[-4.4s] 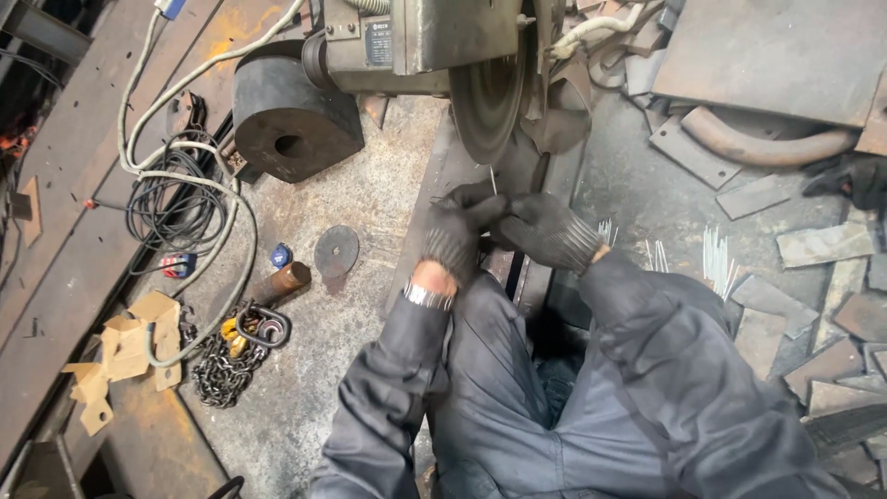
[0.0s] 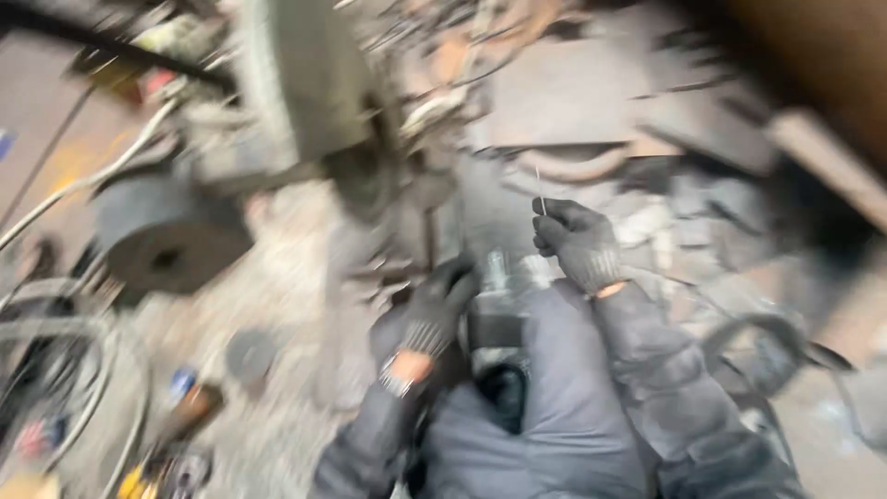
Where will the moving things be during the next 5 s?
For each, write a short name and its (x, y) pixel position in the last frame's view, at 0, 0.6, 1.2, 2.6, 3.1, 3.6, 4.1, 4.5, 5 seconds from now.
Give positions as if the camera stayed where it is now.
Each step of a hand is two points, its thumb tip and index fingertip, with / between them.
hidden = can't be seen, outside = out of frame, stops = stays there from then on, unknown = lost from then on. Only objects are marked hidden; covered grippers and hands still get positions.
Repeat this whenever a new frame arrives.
thin metal rod: (541, 193) (460, 233) (429, 252) (397, 251) (388, 257) (389, 258) (391, 259) (388, 261) (388, 254)
left hand: (469, 286)/(466, 269) (460, 295)/(449, 303) (458, 357)/(463, 337) (411, 263)/(410, 254) (400, 270)/(397, 260) (397, 272)/(396, 263) (392, 273)/(390, 264) (400, 270)/(393, 264) (398, 264)/(395, 261)
right hand: (540, 225)/(537, 214) (465, 261)/(462, 254) (436, 275)/(431, 266) (409, 281)/(416, 285) stops

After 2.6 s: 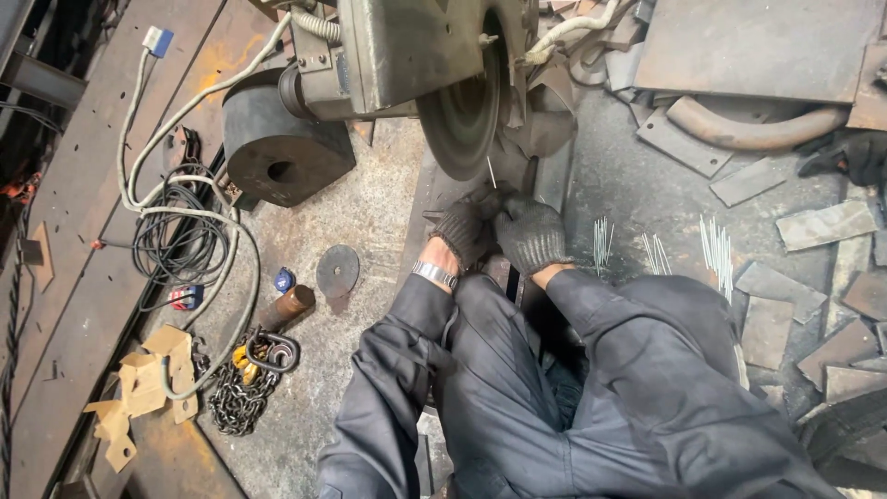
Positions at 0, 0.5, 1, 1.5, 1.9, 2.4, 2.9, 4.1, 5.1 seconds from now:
left hand: (505, 193)/(506, 182) (491, 197)/(491, 185) (488, 199)/(490, 188) (483, 198)/(484, 188) (492, 197)/(486, 189) (491, 190)/(489, 186) (490, 194)/(484, 188) (492, 191)/(486, 183) (485, 188)/(485, 182)

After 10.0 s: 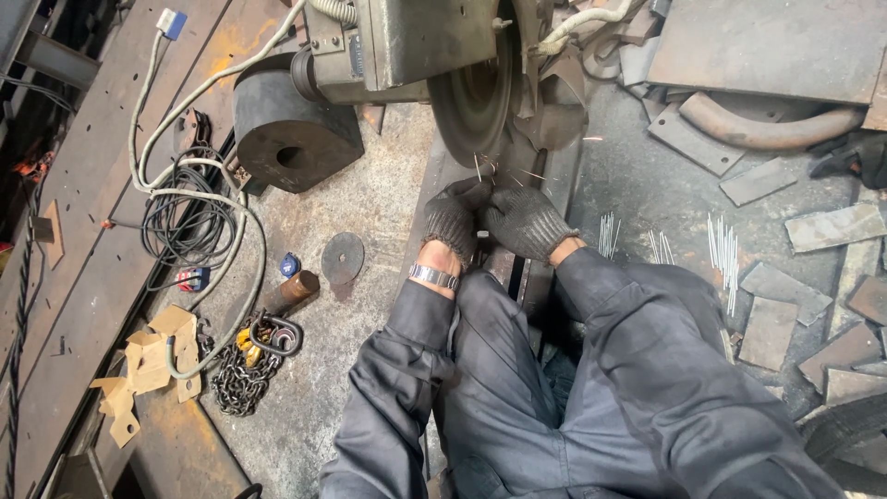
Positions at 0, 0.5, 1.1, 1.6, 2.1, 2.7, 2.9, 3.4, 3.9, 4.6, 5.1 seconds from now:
thin metal rod: (478, 171) (484, 167) (482, 168) (474, 170) (482, 186) (530, 185) (523, 187) (510, 168) (500, 167) stops
left hand: (485, 184)/(479, 180) (486, 179)/(483, 177) (491, 184)/(485, 176) (486, 186)/(480, 182) (487, 192)/(488, 189) (537, 214)/(532, 178) (538, 184)/(531, 175) (531, 181)/(525, 175) (501, 179)/(503, 174) (512, 179)/(509, 177) (500, 178)/(493, 173)
right hand: (486, 212)/(500, 217) (486, 206)/(504, 213) (487, 214)/(502, 217) (482, 215)/(498, 222) (515, 198)/(521, 193) (541, 203)/(547, 199) (534, 209)/(535, 206) (524, 200)/(529, 206) (507, 204)/(526, 214) (513, 199)/(520, 207) (509, 200)/(518, 206)

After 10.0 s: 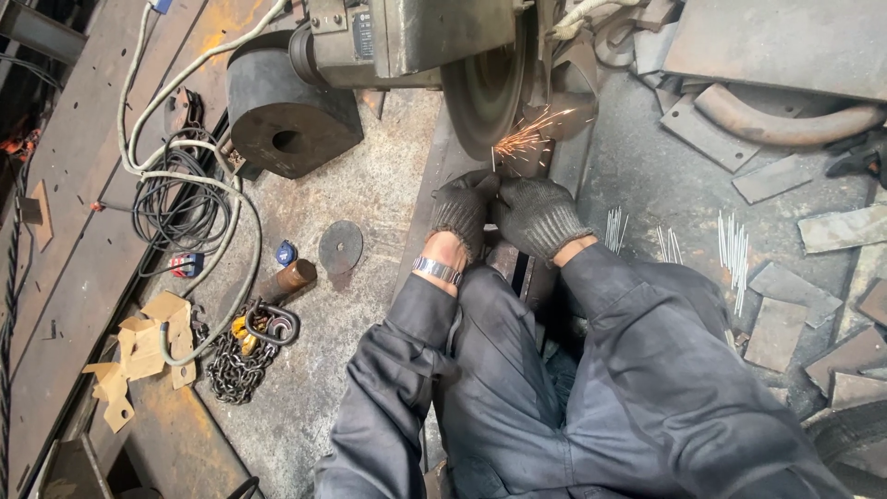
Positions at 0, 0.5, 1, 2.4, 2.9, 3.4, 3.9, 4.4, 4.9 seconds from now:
thin metal rod: (493, 162) (488, 164) (493, 162) (489, 162) (486, 162) (487, 161) (480, 162) (496, 177) (684, 211)
left hand: (499, 178)/(498, 172) (494, 181)/(489, 176) (502, 176)/(501, 172) (499, 179)/(494, 172) (496, 177)/(495, 173) (495, 176)/(493, 172) (486, 179)/(481, 176) (491, 214)/(483, 197) (468, 278)/(462, 267)
right hand: (492, 202)/(511, 208) (491, 208)/(511, 213) (496, 197)/(513, 205) (492, 203)/(510, 211) (494, 201)/(511, 209) (491, 198)/(510, 208) (487, 201)/(500, 210) (509, 209)/(502, 216) (676, 230)/(685, 237)

